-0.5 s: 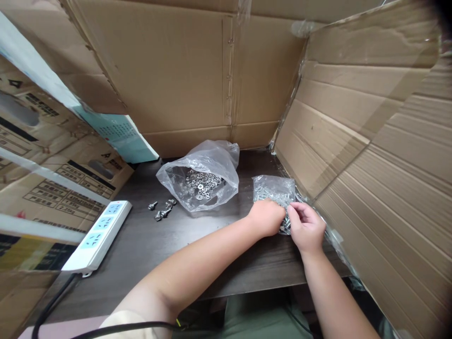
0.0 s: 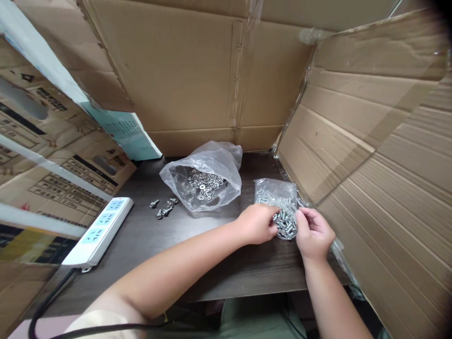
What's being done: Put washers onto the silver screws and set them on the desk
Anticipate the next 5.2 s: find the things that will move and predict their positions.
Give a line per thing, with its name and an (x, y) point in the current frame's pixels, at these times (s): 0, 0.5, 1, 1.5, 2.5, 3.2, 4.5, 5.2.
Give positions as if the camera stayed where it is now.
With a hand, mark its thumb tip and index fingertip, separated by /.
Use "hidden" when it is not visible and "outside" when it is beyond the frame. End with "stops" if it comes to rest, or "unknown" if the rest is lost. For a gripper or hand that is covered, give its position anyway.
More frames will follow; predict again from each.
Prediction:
silver screw: (275, 218) (187, 199) (179, 191) (186, 191) (194, 196) (196, 196) (188, 190) (214, 209)
flat silver washer: hidden hidden hidden (200, 191) (191, 193) (198, 195) (186, 190) (210, 209)
small silver lock washer: hidden hidden hidden hidden hidden hidden (203, 191) (221, 207)
left hand: (273, 224)/(278, 218) (191, 201)/(190, 196) (182, 189)/(182, 186) (187, 190)/(186, 186) (194, 193)/(195, 190) (195, 196)/(202, 197) (187, 191)/(189, 188) (212, 212)/(215, 210)
right hand: (298, 213)/(297, 211) (221, 203)/(216, 205) (201, 204)/(197, 205) (204, 197)/(201, 196) (199, 196)/(192, 198) (198, 190)/(202, 188) (203, 196)/(203, 196) (223, 209)/(219, 203)

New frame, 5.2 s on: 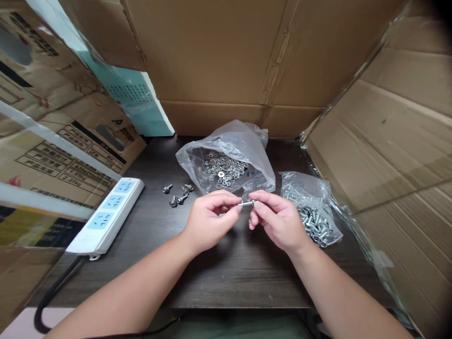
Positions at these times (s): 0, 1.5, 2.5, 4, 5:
right hand: (256, 205)/(250, 197) (252, 207)/(246, 200) (252, 207)/(248, 212) (250, 213)/(248, 208) (250, 212)/(247, 206)

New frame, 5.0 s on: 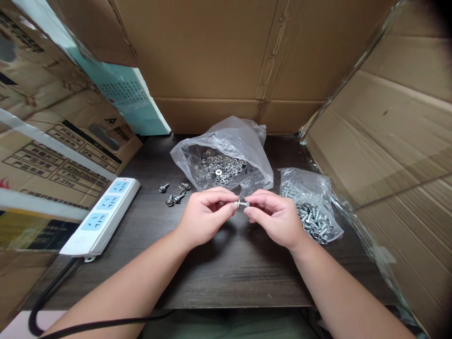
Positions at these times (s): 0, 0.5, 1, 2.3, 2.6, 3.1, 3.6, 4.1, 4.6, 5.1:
right hand: (246, 210)/(243, 204) (245, 214)/(244, 202) (244, 217)/(242, 204) (246, 210)/(244, 211) (247, 213)/(246, 201) (251, 212)/(248, 201) (249, 208)/(247, 209) (250, 206)/(249, 213) stops

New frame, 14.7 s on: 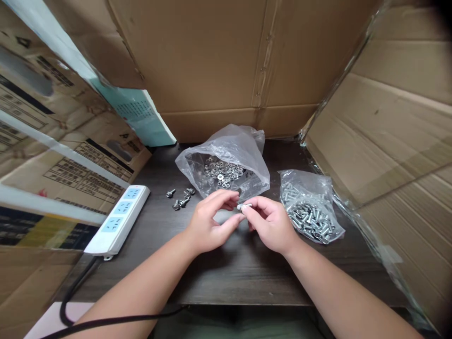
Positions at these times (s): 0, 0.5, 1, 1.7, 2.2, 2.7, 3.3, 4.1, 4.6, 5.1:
silver screw: (244, 206) (204, 191) (238, 225) (239, 228) (239, 232) (236, 224) (178, 199) (188, 207) stops
flat silver washer: (239, 207) (202, 192) (236, 226) (236, 229) (235, 234) (234, 225) (177, 200) (187, 209) stops
small silver lock washer: (241, 207) (204, 191) (238, 226) (237, 229) (237, 234) (236, 225) (178, 199) (187, 208) stops
left hand: (241, 217)/(243, 201) (204, 195)/(202, 192) (229, 228)/(232, 222) (233, 235)/(234, 229) (227, 237)/(236, 235) (229, 232)/(234, 214) (176, 195)/(174, 193) (173, 191)/(172, 188) (251, 223)/(255, 219) (307, 205)/(302, 202)
right hand: (242, 207)/(242, 212) (244, 200)/(246, 210) (238, 225)/(232, 215) (239, 231)/(235, 229) (238, 236)/(235, 236) (233, 224)/(231, 222) (250, 201)/(246, 204) (264, 197)/(259, 197) (325, 206)/(319, 205) (337, 210)/(329, 210)

